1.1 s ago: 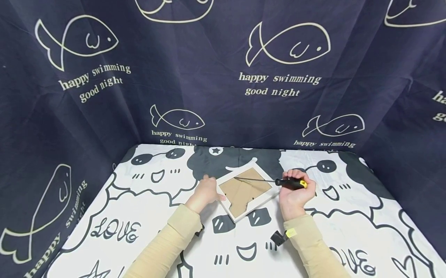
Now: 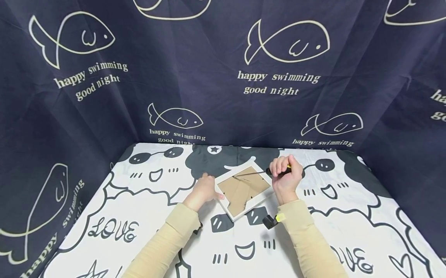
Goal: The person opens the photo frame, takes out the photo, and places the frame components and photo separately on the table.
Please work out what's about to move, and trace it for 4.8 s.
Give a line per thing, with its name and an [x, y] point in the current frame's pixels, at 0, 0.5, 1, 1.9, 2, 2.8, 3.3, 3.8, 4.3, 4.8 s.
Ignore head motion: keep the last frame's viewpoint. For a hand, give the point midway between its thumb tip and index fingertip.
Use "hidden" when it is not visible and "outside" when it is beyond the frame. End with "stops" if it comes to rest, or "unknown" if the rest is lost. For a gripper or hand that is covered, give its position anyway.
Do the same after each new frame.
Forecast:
black and yellow screwdriver: [267, 171] [266, 177] [264, 172] [260, 159] [258, 157] [249, 148] [247, 148] [254, 148] [257, 156] [262, 164]
right hand: [292, 163] [294, 173] [287, 165] [282, 142] [280, 140] [261, 122] [258, 120] [267, 127] [276, 139] [283, 152]

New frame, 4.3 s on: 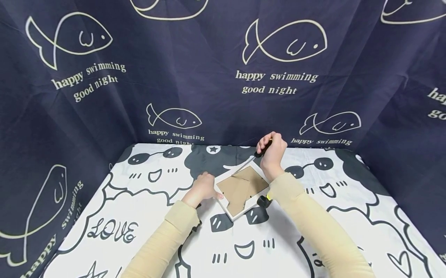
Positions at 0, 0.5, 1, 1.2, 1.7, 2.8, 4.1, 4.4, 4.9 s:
black and yellow screwdriver: [256, 155] [260, 164] [274, 163] [281, 161] [288, 162] [280, 168] [271, 172] stops
left hand: [222, 190] [222, 190] [222, 190] [222, 190] [222, 190] [219, 189] [226, 206] stops
right hand: [274, 138] [281, 152] [290, 156] [295, 157] [283, 162] [278, 173] [271, 175] stops

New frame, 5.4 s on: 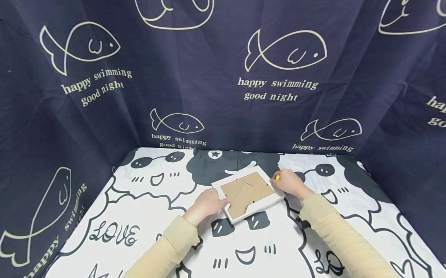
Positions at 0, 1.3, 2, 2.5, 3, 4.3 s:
black and yellow screwdriver: [277, 178] [281, 185] [280, 188] [279, 192] [279, 195] [284, 187]
left hand: [227, 204] [224, 194] [223, 188] [222, 180] [224, 178] [221, 183]
right hand: [277, 181] [279, 191] [278, 197] [276, 202] [275, 207] [280, 197]

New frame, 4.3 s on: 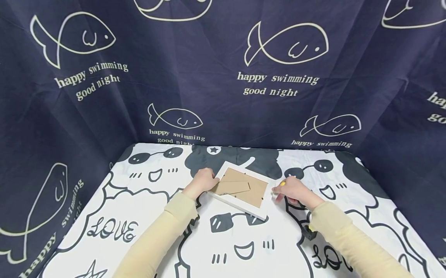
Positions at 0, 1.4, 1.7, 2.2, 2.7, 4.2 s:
black and yellow screwdriver: [284, 184] [284, 175] [285, 175] [286, 176] [298, 182] [279, 165]
left hand: [220, 180] [216, 191] [217, 191] [218, 192] [224, 191] [226, 192]
right hand: [279, 193] [281, 185] [282, 185] [283, 185] [284, 175] [301, 147]

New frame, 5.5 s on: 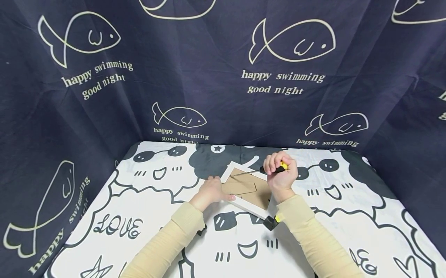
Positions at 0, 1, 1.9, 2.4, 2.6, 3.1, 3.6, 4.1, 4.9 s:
black and yellow screwdriver: [261, 170] [257, 171] [261, 172] [254, 167] [252, 164] [249, 157] [242, 151] [233, 147] [227, 152]
right hand: [285, 163] [277, 164] [285, 167] [274, 159] [269, 153] [262, 142] [252, 133] [236, 122] [222, 121]

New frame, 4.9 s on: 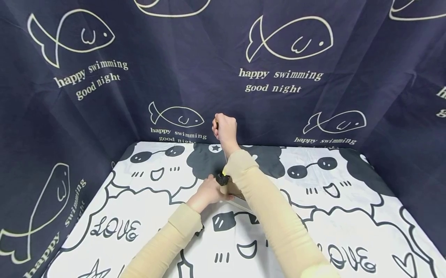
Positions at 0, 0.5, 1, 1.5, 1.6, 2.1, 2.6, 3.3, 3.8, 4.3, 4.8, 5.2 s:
black and yellow screwdriver: [224, 152] [228, 149] [237, 155] [248, 163] [249, 164] [253, 167] [262, 170] [290, 170] [285, 169] [285, 174] [284, 176] [284, 178]
right hand: [220, 120] [228, 126] [244, 138] [263, 152] [265, 154] [272, 159] [279, 164] [285, 170] [287, 170] [284, 177] [283, 179] [281, 181]

